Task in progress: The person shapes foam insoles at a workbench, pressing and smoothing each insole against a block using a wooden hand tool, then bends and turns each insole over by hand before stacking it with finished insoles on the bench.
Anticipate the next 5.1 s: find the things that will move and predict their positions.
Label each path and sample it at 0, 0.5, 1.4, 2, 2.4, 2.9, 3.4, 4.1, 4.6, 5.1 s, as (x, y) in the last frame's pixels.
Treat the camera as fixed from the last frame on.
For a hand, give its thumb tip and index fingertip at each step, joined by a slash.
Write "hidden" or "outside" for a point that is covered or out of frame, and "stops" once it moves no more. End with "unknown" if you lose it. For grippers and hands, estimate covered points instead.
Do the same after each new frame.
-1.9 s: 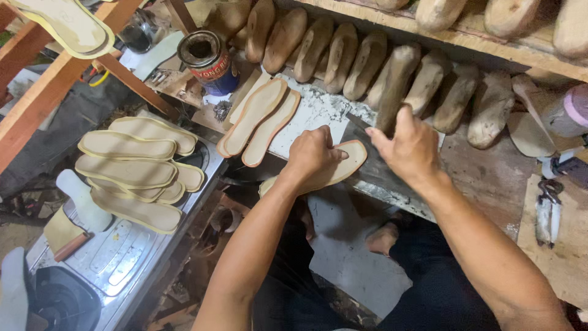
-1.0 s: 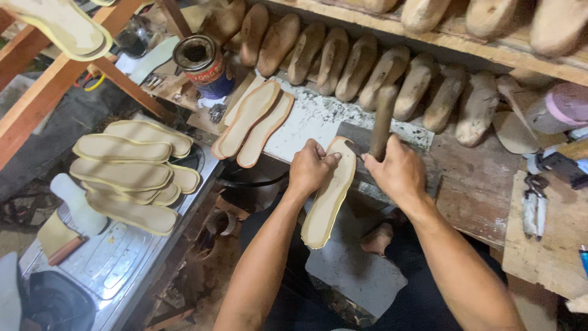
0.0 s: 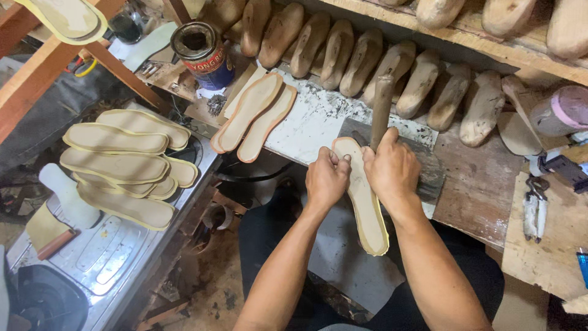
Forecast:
wooden-handled hammer: (379, 120) (375, 128) (391, 133) (367, 106) (361, 105) (366, 119) (354, 106) (362, 126) (356, 109) (353, 122)
beige insole with folded orange edge: (362, 197) (363, 200) (361, 194) (333, 156) (330, 155) (330, 159) (340, 152) (338, 152) (350, 152) (353, 151)
left hand: (348, 157)/(335, 164) (350, 159)/(337, 166) (351, 182)/(334, 165) (332, 146)/(336, 136) (335, 146)/(332, 138) (321, 158)/(325, 145) (334, 152)/(332, 140) (328, 153)/(317, 139) (334, 154)/(333, 144) (337, 151)/(326, 145)
right hand: (364, 149)/(390, 139) (361, 158)/(384, 150) (372, 159)/(398, 150) (362, 134)/(379, 121) (367, 137)/(381, 120) (365, 148)/(376, 129) (358, 132)/(372, 115) (365, 150)/(372, 127) (358, 137)/(371, 118) (356, 149)/(365, 127)

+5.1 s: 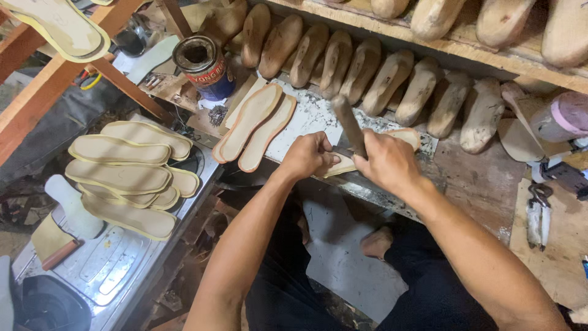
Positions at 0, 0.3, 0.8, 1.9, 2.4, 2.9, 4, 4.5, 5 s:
wooden-handled hammer: (353, 131) (374, 116) (361, 118) (356, 117) (355, 113) (351, 110) (353, 112) (355, 108) (354, 106)
beige insole with folded orange edge: (354, 160) (362, 157) (358, 157) (371, 183) (367, 200) (354, 204) (324, 203) (313, 196) (329, 169)
right hand: (356, 158)/(365, 136) (369, 148)/(383, 135) (358, 149)/(373, 135) (346, 150)/(363, 138) (349, 149)/(365, 134) (350, 146)/(365, 134) (354, 149)/(364, 133) (351, 144)/(364, 130) (352, 144)/(365, 132)

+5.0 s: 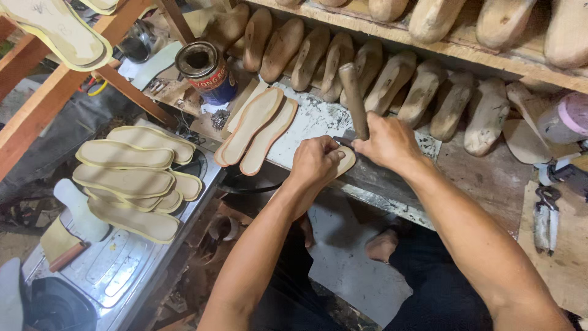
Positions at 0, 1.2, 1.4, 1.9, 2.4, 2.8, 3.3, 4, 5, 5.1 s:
wooden-handled hammer: (356, 108) (368, 108) (360, 115) (366, 121) (371, 118) (369, 133) (367, 127) (359, 124) (369, 126) (381, 115)
beige insole with folded orange edge: (331, 171) (311, 165) (312, 164) (330, 166) (334, 164) (328, 166) (339, 168) (336, 168) (340, 168) (342, 166)
left hand: (342, 154)/(335, 149) (344, 158)/(337, 150) (347, 157)/(340, 149) (335, 161)/(334, 150) (340, 159)/(337, 152) (329, 166)/(326, 142) (339, 160)/(336, 150) (344, 159)/(331, 136) (344, 161)/(331, 138) (340, 155)/(333, 136)
right hand: (354, 146)/(367, 133) (360, 143)/(378, 131) (360, 148)/(375, 135) (366, 149)/(376, 134) (370, 147)/(382, 135) (366, 159)/(379, 141) (368, 151)/(381, 137) (361, 155)/(366, 137) (365, 157)/(379, 137) (368, 145)/(389, 130)

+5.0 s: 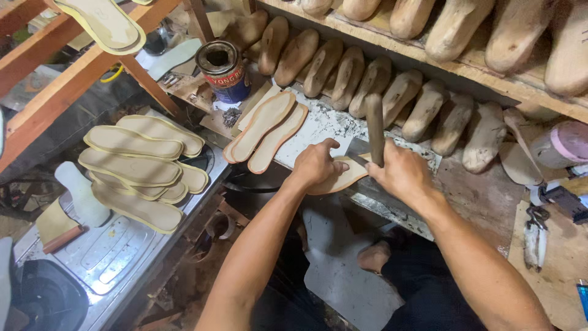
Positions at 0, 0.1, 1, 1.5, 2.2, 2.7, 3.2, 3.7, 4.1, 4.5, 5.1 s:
wooden-handled hammer: (376, 135) (388, 126) (391, 133) (408, 137) (421, 159) stops
beige insole with folded orange edge: (342, 175) (344, 173) (353, 203) (335, 200) (315, 220) (360, 249) (329, 188) (331, 208) (334, 198) (258, 192) (269, 113)
left hand: (346, 168)/(336, 146) (344, 163)/(337, 144) (348, 204)/(343, 187) (331, 200)/(328, 187) (320, 228)/(310, 201) (293, 255)/(290, 228) (302, 228)/(290, 203) (314, 239)/(302, 213) (309, 242)/(303, 222) (240, 249)/(232, 229) (266, 171)/(269, 148)
right hand: (368, 166)/(383, 148) (372, 154)/(393, 142) (375, 152)/(396, 147) (378, 169)/(398, 160) (370, 244)/(368, 231) (417, 257)/(418, 247) (315, 258)/(326, 220) (305, 171)/(318, 144) (322, 134)/(334, 119) (323, 135)/(336, 126) (327, 135)/(340, 138)

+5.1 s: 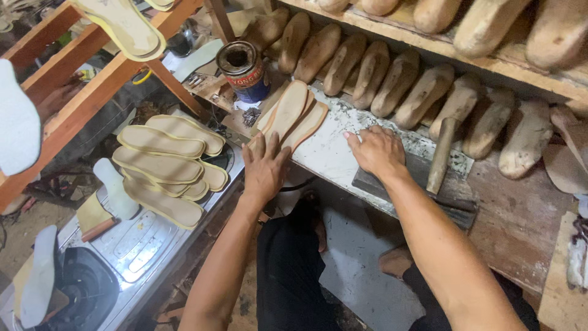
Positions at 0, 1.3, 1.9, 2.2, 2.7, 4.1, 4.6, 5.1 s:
beige insole with folded orange edge: (287, 112) (272, 112) stops
beige insole with yellow rim and orange back: (187, 132) (187, 132) (187, 132) (187, 132) (185, 138) (282, 201) (341, 234) (370, 266)
beige insole with yellow rim: (161, 143) (161, 143) (161, 143) (161, 143) (161, 143) (256, 210) (311, 246) (323, 261)
left hand: (285, 170)/(287, 147) (173, 201)/(138, 199) (189, 175)/(176, 166) (224, 173)/(198, 158) (231, 182)/(203, 163) (264, 220)/(269, 207) (311, 262)/(319, 248) (320, 280)/(323, 266)
right hand: (347, 134)/(361, 137) (416, 196)/(425, 168) (423, 196)/(435, 176) (396, 194)/(404, 172) (219, 156)/(224, 142) (345, 221)/(357, 194) (365, 257)/(365, 245) (355, 249)/(350, 238)

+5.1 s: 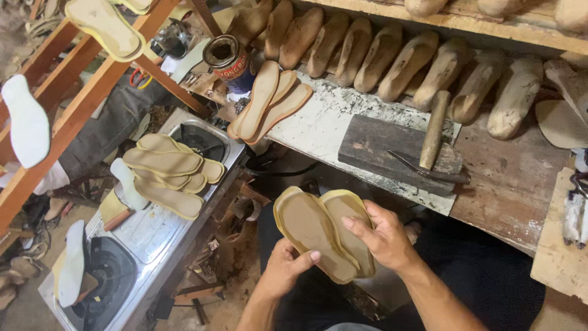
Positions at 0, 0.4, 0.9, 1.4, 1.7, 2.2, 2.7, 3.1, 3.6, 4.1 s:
beige insole with yellow rim and orange back: (350, 232) (370, 234) (388, 246) (353, 248) (347, 238) (343, 245) (342, 231) (342, 242) (352, 239) (354, 242)
beige insole with yellow rim: (315, 234) (313, 260) (196, 187) (155, 174) stops
left hand: (316, 254)/(320, 241) (311, 265)/(319, 255) (188, 188)/(187, 178) (335, 249)/(337, 224) (346, 239)/(349, 234) (334, 235)/(338, 219) (328, 226)/(325, 215) (331, 229)/(330, 217) (338, 228)/(338, 213) (343, 231)/(342, 216)
right hand: (346, 222)/(342, 213) (368, 204)/(372, 202) (384, 221)/(388, 217) (356, 218)/(351, 213) (359, 233)/(358, 224) (348, 242)/(337, 237) (353, 247)/(354, 245) (364, 245)/(356, 247) (368, 233)/(363, 233) (371, 220)/(367, 219)

